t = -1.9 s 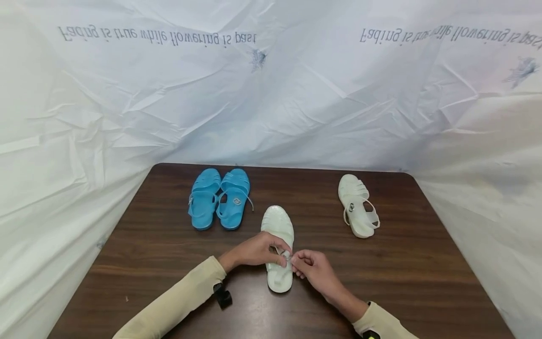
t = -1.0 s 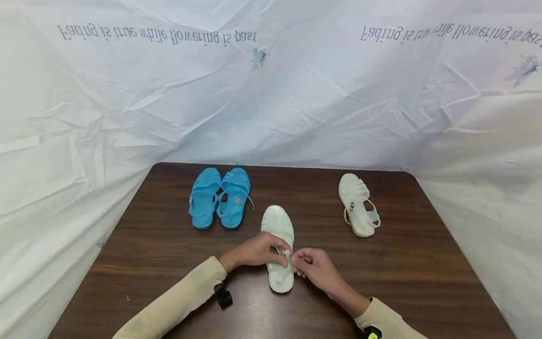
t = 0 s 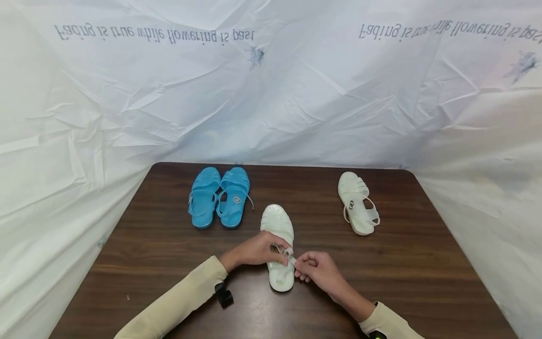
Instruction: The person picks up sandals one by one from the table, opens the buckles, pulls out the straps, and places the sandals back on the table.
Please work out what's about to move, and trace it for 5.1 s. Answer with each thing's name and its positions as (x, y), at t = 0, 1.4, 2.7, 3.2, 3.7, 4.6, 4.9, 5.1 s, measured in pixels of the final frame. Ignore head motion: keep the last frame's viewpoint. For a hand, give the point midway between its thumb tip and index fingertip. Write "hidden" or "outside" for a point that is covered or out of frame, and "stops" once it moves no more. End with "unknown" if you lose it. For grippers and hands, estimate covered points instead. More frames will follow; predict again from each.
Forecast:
left hand: (293, 263) (293, 262) (294, 265) (294, 263) (294, 263) (290, 253) (286, 252) (285, 253)

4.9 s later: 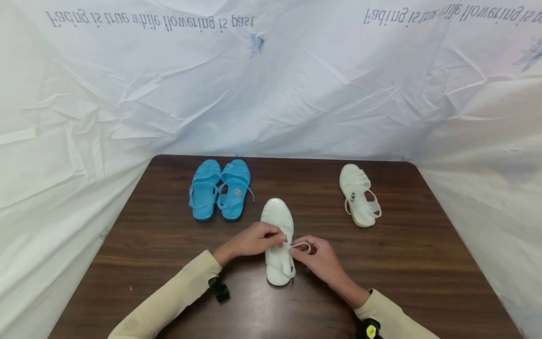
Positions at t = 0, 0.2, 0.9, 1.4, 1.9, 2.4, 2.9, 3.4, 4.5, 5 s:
left hand: (286, 245) (286, 247) (295, 257) (292, 253) (287, 245) (286, 246) (284, 246) (284, 246) (273, 244) (278, 241)
right hand: (293, 250) (295, 251) (300, 251) (306, 258) (294, 253) (288, 252) (288, 257) (285, 249) (288, 257) (287, 259)

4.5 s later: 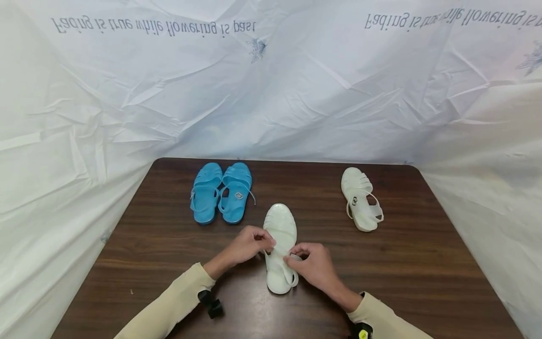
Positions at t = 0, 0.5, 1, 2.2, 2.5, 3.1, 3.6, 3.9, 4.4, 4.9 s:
left hand: (274, 247) (279, 244) (288, 260) (290, 259) (292, 263) (290, 261) (289, 261) (286, 259) (291, 260) (287, 262)

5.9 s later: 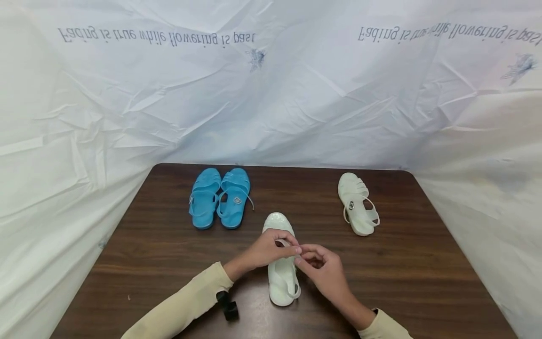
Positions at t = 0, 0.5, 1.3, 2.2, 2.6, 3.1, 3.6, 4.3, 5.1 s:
white sandal: (281, 258) (281, 258) (281, 259) (281, 256) (282, 250) (299, 234) (326, 212) (371, 186) (395, 198)
left hand: (302, 251) (282, 245) (274, 273) (278, 275) (278, 267) (295, 249) (324, 225) (367, 198) (349, 202)
right hand: (298, 256) (312, 266) (293, 271) (290, 269) (297, 262) (316, 245) (348, 221) (400, 192) (424, 202)

